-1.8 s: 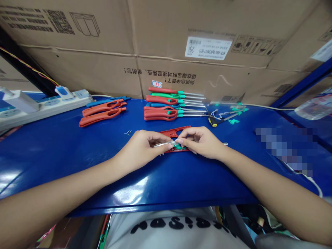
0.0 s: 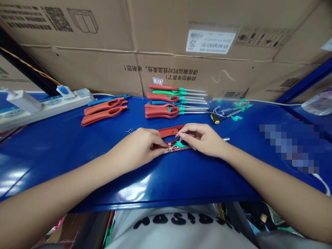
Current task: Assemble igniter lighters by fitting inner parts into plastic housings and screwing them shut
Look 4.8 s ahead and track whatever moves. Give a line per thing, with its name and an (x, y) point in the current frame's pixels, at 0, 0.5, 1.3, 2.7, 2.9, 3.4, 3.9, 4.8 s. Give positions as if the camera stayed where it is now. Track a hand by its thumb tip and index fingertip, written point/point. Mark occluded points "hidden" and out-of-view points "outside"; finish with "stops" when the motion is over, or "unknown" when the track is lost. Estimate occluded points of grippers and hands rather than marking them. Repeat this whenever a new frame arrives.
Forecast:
left hand: (169, 149)/(170, 148) (168, 150)/(169, 151) (167, 150)/(169, 152) (169, 154)/(178, 150) (168, 152)/(177, 149) (165, 148)/(167, 146) (161, 147)/(163, 150) (160, 138)/(169, 129)
right hand: (179, 136)/(178, 139) (180, 148)/(174, 148) (179, 153)/(171, 148) (189, 145)/(187, 148) (190, 143)/(187, 147) (195, 145)/(197, 146) (193, 146)/(197, 146) (188, 129)/(184, 122)

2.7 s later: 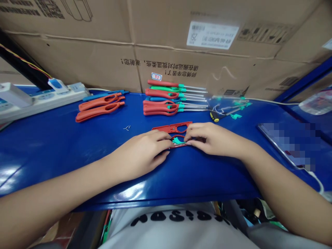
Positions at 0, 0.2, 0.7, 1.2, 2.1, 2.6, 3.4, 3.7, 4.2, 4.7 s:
red lighter body with metal wand: (177, 142) (177, 142) (176, 143) (174, 143) (174, 143) (171, 144) (171, 144) (172, 139) (176, 129) (175, 136)
red housing cover half: (172, 128) (172, 128) (172, 128) (172, 128) (172, 131) (168, 141) (167, 142) (170, 138) hidden hidden
left hand: (168, 152)/(177, 148) (167, 150)/(176, 147) (164, 146)/(166, 144) (160, 145)/(161, 148) (158, 135)/(168, 126) (153, 147)/(158, 143) (153, 149)/(155, 146) (164, 144)/(157, 143) (164, 133)/(161, 132) (168, 144)/(164, 138)
right hand: (189, 143)/(186, 145) (189, 141)/(186, 145) (194, 143)/(196, 144) (192, 144)/(196, 144) (187, 126)/(184, 120) (180, 148)/(174, 138) (180, 150)/(174, 138) (180, 144)/(178, 140) (186, 132)/(184, 128) (186, 142)/(177, 136)

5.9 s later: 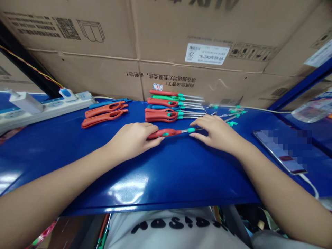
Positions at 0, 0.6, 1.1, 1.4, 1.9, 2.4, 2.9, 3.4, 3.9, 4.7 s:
red lighter body with metal wand: (168, 133) (169, 139) (170, 141) (172, 144) (174, 143) (174, 142) (173, 143) (179, 144) (181, 147) (180, 153)
black and yellow screwdriver: (211, 123) (211, 123) (211, 123) (211, 123) hidden hidden hidden (217, 115) (227, 88) (128, 117)
left hand: (162, 139)/(152, 140) (167, 145)/(155, 147) (168, 147)/(152, 149) (165, 148)/(157, 146) (169, 148)/(173, 140) (163, 151)/(161, 141) (159, 150)/(159, 140) (163, 150)/(166, 145) (162, 156)/(168, 151) (168, 162)/(172, 157)
right hand: (190, 135)/(190, 128) (184, 142)/(183, 139) (184, 143)/(183, 141) (182, 146)/(185, 148) (191, 130)/(194, 136) (189, 129)/(195, 137) (198, 121)/(199, 128) (213, 118)/(213, 113) (239, 74)/(234, 83) (137, 115)/(145, 111)

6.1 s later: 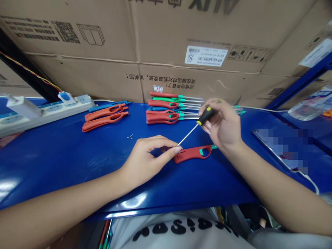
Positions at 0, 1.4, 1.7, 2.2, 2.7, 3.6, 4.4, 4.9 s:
red lighter body with metal wand: (196, 153) (188, 155) (188, 155) (188, 154) (192, 154) stops
black and yellow screwdriver: (202, 119) (191, 126) (192, 127) (189, 128) (189, 127) (191, 129) (193, 132) (198, 136)
left hand: (180, 150)/(181, 153) (180, 164)/(184, 153) stops
right hand: (210, 103)/(211, 105) (183, 141)/(183, 109) (181, 144)/(181, 110) (185, 137)/(180, 109) (187, 132)/(182, 105) (195, 127)/(183, 109) (198, 129)/(183, 112) (198, 133)/(185, 116)

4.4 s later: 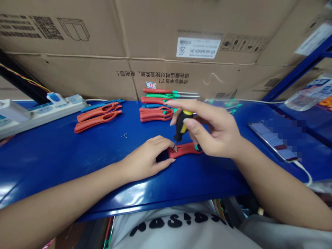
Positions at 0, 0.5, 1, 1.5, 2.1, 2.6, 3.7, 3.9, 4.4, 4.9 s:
red lighter body with metal wand: (188, 149) (188, 149) (187, 149) (189, 149) (189, 148) (188, 148) (189, 148) (189, 149) (186, 150) (177, 153)
right hand: (186, 125)/(170, 107) (185, 128)/(173, 112) (186, 125)/(168, 106) (181, 129)/(172, 113) (183, 119)/(170, 104) (181, 123)/(172, 110) (184, 120)/(169, 107) (181, 125)/(170, 113) (171, 137)/(164, 117) (169, 135)/(160, 123)

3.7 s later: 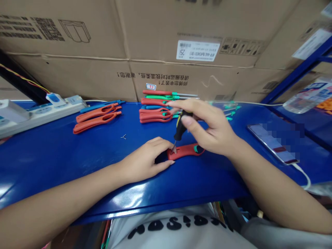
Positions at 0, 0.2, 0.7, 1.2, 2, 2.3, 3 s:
red lighter body with metal wand: (188, 150) (188, 150) (185, 151) (177, 155) (175, 154) (181, 148) (165, 102)
black and yellow screwdriver: (181, 126) (181, 128) (183, 128) (178, 133) (173, 127) (213, 99) (252, 90)
left hand: (174, 162)/(177, 154) (174, 162)/(177, 154) (173, 162)/(176, 154) (174, 161)/(177, 153) (174, 160)/(178, 154) (162, 160)/(169, 149) (161, 105)/(164, 105)
right hand: (183, 122)/(169, 108) (181, 127)/(170, 115) (171, 138)/(164, 118) (169, 137)/(160, 125) (167, 131)/(159, 120) (212, 93)/(206, 79) (240, 88)/(240, 85)

